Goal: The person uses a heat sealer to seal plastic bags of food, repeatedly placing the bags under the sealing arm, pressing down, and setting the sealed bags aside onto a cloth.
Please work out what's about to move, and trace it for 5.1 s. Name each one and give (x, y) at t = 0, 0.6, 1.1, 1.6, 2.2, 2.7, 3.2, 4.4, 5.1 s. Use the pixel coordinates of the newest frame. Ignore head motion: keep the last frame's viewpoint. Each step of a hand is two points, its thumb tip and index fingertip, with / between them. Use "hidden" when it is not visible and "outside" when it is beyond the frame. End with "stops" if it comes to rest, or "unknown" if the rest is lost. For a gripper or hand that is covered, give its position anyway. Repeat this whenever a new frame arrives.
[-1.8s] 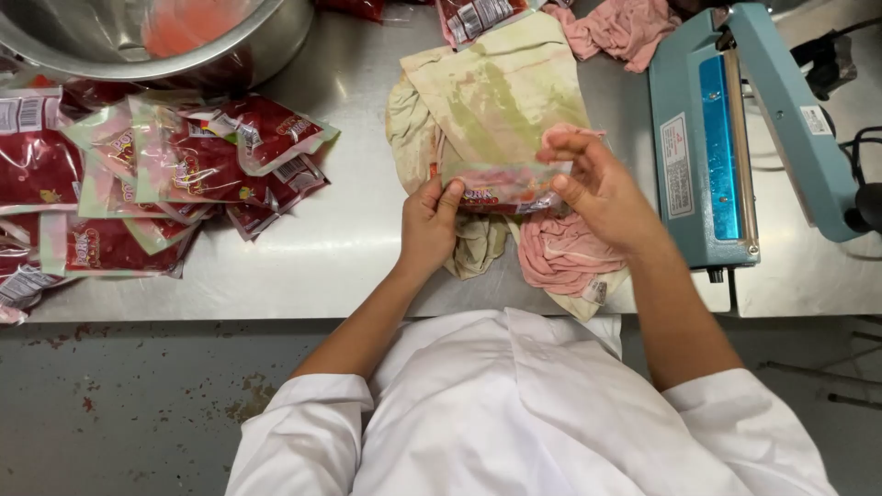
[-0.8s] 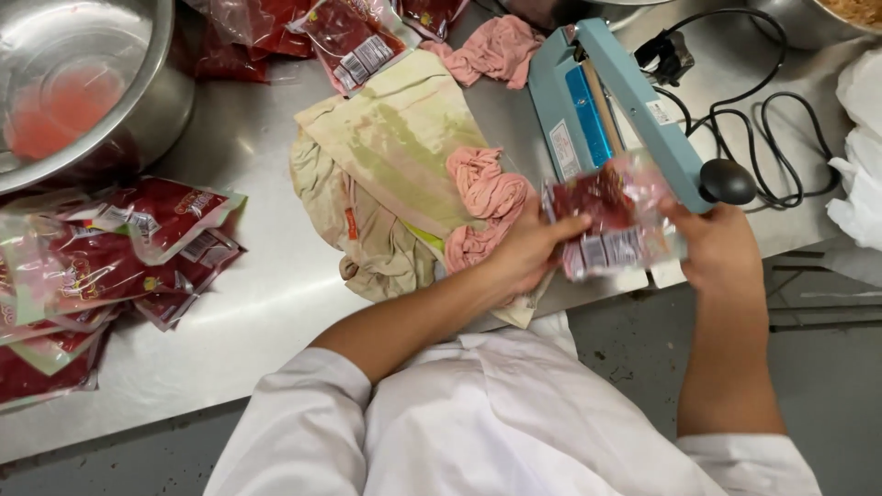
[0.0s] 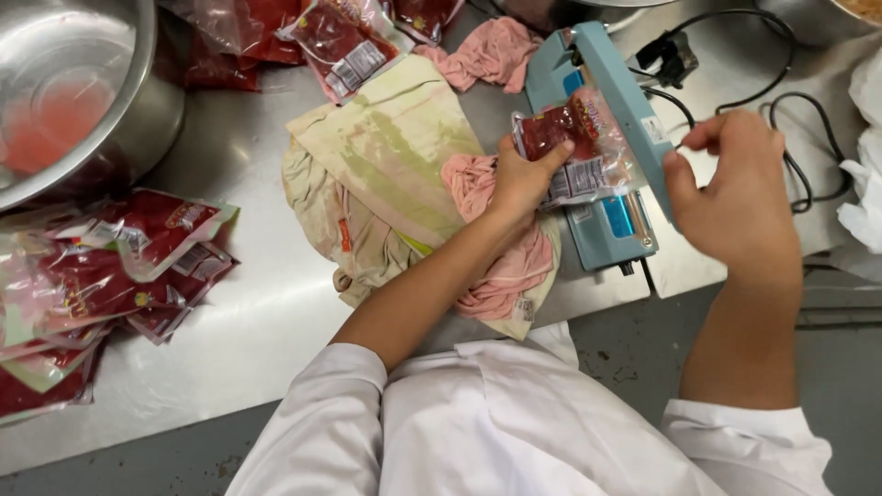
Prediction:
plastic bag of red meat: (573, 146) (567, 152) (567, 151) (568, 152) (570, 151) (577, 136) (425, 158) (391, 178) (384, 183)
teal heat sealer arm with black knob: (634, 124) (620, 136) (621, 137) (622, 138) (620, 140) (635, 124) (646, 127) stops
crumpled pink cloth: (502, 248) (502, 248) (502, 248) (502, 248) (502, 248) (502, 248) (502, 248) (477, 251) (483, 261)
left hand: (569, 141)/(531, 134) (563, 143)/(528, 140) (547, 134)/(535, 140) (543, 137)/(534, 140) (544, 134)/(534, 139) (565, 122)/(560, 135) (407, 149)/(399, 128) (410, 194)/(391, 143) (408, 217)/(406, 171)
right hand: (679, 157)/(695, 148) (670, 209)/(666, 192) (670, 210)/(669, 191) (668, 209)/(668, 193) (668, 207)/(664, 201) (703, 163)/(689, 161) (578, 203)/(561, 192) (470, 228)/(462, 194) (494, 191)/(489, 155)

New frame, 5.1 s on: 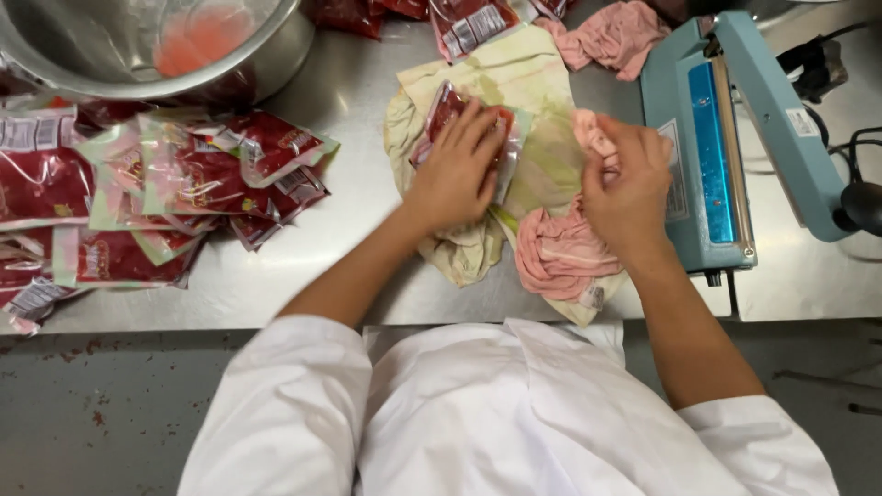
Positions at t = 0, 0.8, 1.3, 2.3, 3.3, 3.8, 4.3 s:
plastic bag of red meat: (475, 141) (459, 138) (480, 136) (467, 140) (506, 130) (501, 133) (503, 137)
left hand: (495, 175)/(504, 128) (491, 229)/(492, 199) (494, 147)/(485, 94) (434, 99)/(425, 112) (461, 64)/(456, 46) (494, 135)/(487, 121) (496, 127)/(491, 134)
right hand: (592, 161)/(598, 122) (523, 171)/(495, 154) (553, 185)/(559, 174) (549, 185)/(553, 170) (524, 105)/(535, 101) (503, 131)/(511, 122) (506, 136)/(511, 124)

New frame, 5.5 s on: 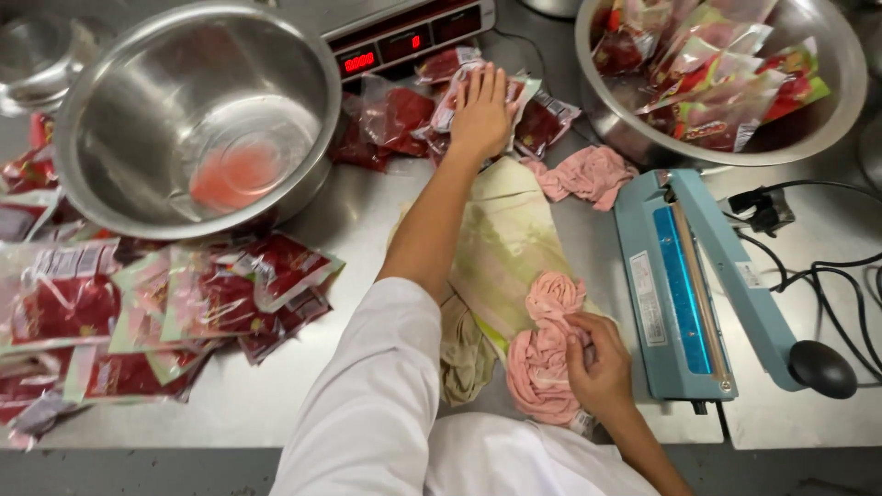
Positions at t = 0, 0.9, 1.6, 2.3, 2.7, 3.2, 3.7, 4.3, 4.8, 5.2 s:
plastic bag of red meat: (485, 102) (472, 121) stops
plastic bag of red meat: (795, 80) (795, 80) (794, 58) (701, 114) (503, 275) (496, 262) (493, 266) (469, 269) (479, 276) (477, 269)
crumpled pink cloth: (550, 351) (568, 340) (572, 373) (555, 347) (546, 373) stops
left hand: (515, 99)/(500, 69) (755, 66)/(751, 74) (780, 83)/(783, 93) (695, 72)/(690, 70) (477, 233)/(486, 233) (453, 235)/(456, 233) (440, 243)/(449, 249) (414, 257)/(423, 259) (458, 290)/(442, 248) (477, 307)/(457, 275)
right hand: (575, 336)/(569, 319) (583, 339)/(574, 324) (560, 347)/(561, 318) (586, 314)/(577, 305) (531, 273)/(534, 272) (544, 256)/(539, 270) (543, 246)/(538, 255) (511, 273)/(513, 268) (497, 302)/(495, 277) (497, 300)/(497, 276)

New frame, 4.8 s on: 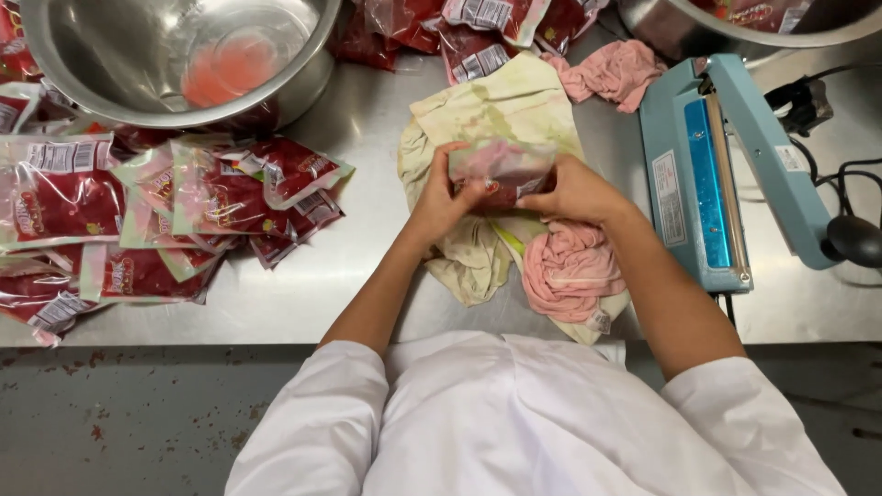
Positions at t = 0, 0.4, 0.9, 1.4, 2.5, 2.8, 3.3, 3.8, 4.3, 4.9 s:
plastic bag of red meat: (502, 174) (498, 171) (495, 169) (503, 156) (512, 147) (511, 162) (511, 169) stops
left hand: (483, 183)/(465, 142) (498, 208)/(476, 177) (502, 203)/(479, 182) (515, 207)/(496, 167) (515, 187)/(501, 166) (511, 197)/(501, 159) (511, 192)/(497, 176) (510, 192)/(495, 179) (504, 185)/(486, 182) (463, 155)/(463, 186)
right hand: (518, 202)/(516, 178) (517, 202)/(517, 179) (512, 200)/(511, 182) (506, 192)/(509, 167) (511, 189)/(514, 164) (524, 165)/(521, 155) (523, 188)/(525, 169) (520, 183)/(525, 169) (526, 174)/(529, 153) (561, 157)/(560, 164)

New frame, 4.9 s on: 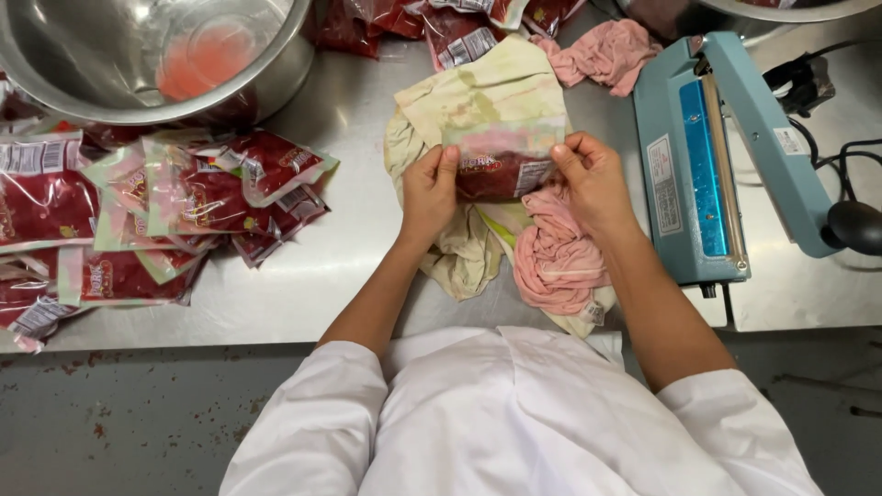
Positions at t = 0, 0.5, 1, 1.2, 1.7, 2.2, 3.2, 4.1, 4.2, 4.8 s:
plastic bag of red meat: (504, 161) (510, 170) (512, 171) (583, 164) (540, 159) (527, 173) (659, 277) (688, 155) stops
left hand: (451, 147)/(452, 180) (455, 146)/(465, 157) (456, 157)/(465, 168) (386, 153)/(411, 160) (501, 135)/(505, 137) (474, 154)/(484, 166) (623, 273)/(631, 261) (698, 138)/(638, 143) stops
right hand: (553, 148)/(552, 155) (558, 152)/(553, 157) (555, 161)/(554, 167) (601, 146)/(595, 152) (586, 145)/(585, 154) (579, 159)/(573, 166) (718, 275)/(713, 294) (751, 140)/(732, 130) (742, 128)/(723, 131) (806, 202)/(821, 185)

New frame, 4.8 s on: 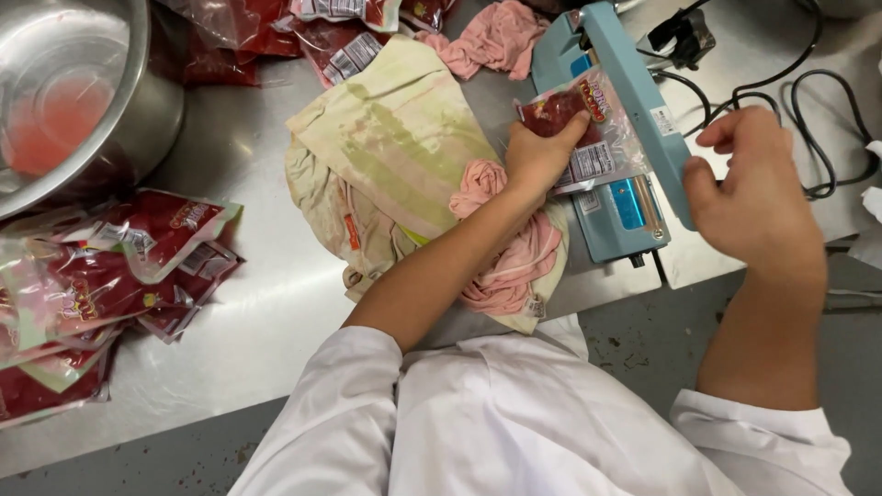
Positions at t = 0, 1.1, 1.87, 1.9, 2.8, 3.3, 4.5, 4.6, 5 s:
plastic bag of red meat: (584, 131) (574, 134) (574, 133) (574, 133) (575, 135) (572, 133) (581, 128) (582, 126) (494, 150)
left hand: (586, 114)/(539, 125) (570, 113)/(552, 122) (566, 117)/(554, 117) (566, 117)/(555, 117) (566, 118)/(555, 117) (550, 115)/(550, 113) (572, 113)/(555, 105) (570, 111)/(550, 104) (461, 131)/(468, 122)
right hand: (700, 163)/(711, 142) (681, 199)/(683, 178) (681, 201)/(681, 181) (681, 202)/(681, 181) (690, 182)/(690, 166) (684, 199)/(680, 179) (739, 141)/(720, 126) (717, 125)/(716, 117) (580, 151)/(581, 117)

